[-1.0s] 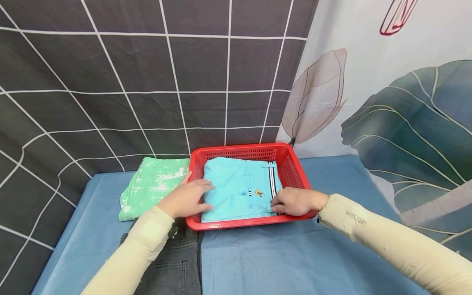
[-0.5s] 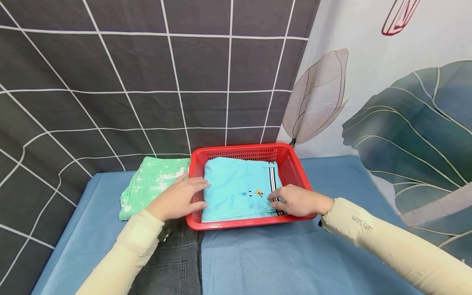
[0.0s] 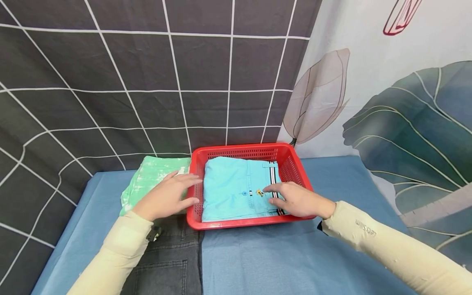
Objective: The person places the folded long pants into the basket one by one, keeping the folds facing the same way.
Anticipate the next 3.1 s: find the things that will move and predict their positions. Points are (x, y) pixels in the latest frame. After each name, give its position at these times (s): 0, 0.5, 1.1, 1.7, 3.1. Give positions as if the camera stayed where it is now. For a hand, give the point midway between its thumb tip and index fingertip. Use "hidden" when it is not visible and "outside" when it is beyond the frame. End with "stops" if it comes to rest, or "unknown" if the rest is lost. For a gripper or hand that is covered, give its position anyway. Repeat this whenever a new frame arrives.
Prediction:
left hand: (202, 192) (189, 187) (173, 186) (156, 198) (137, 235)
right hand: (269, 198) (264, 199) (254, 205) (239, 222) (213, 252)

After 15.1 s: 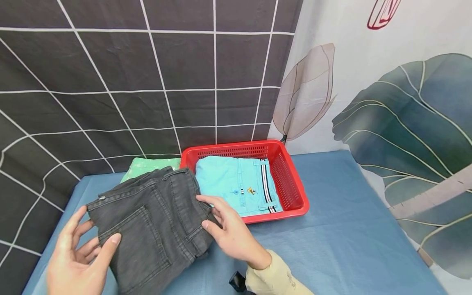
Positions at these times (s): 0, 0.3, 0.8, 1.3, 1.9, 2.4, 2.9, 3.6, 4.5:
folded dark gray jeans: (153, 226) (158, 221) (167, 214) (180, 206) (191, 199) (198, 193) (204, 189) (210, 185) (217, 181)
left hand: (101, 222) (109, 213) (121, 202) (135, 190) (153, 182) (166, 179) (174, 177) (181, 177) (193, 173)
right hand: (200, 212) (205, 207) (213, 202) (223, 195) (232, 190) (238, 186) (243, 183) (246, 178) (253, 174)

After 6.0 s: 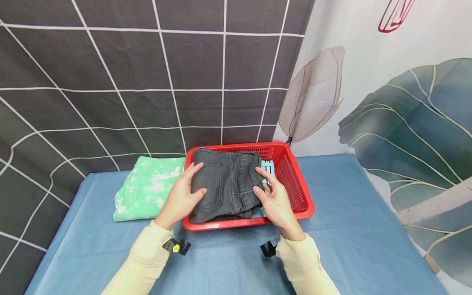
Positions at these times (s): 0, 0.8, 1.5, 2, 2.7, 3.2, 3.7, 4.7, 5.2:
left hand: (205, 177) (208, 179) (211, 182) (212, 187) (212, 196) (212, 197) (212, 197) (209, 196) (207, 195)
right hand: (257, 178) (256, 178) (257, 180) (253, 184) (252, 189) (252, 191) (253, 195) (255, 186) (255, 184)

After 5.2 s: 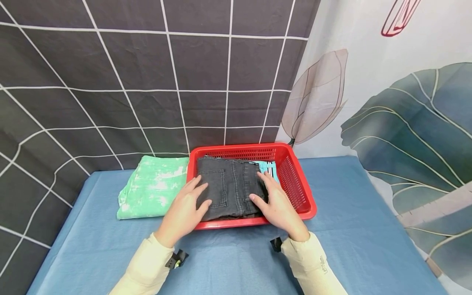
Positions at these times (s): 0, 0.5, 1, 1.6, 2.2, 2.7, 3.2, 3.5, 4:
left hand: (210, 194) (204, 191) (196, 189) (184, 186) (173, 189) (169, 192) stops
right hand: (257, 184) (256, 185) (252, 187) (246, 188) (240, 191) (236, 192) (228, 197) (219, 202) (207, 211)

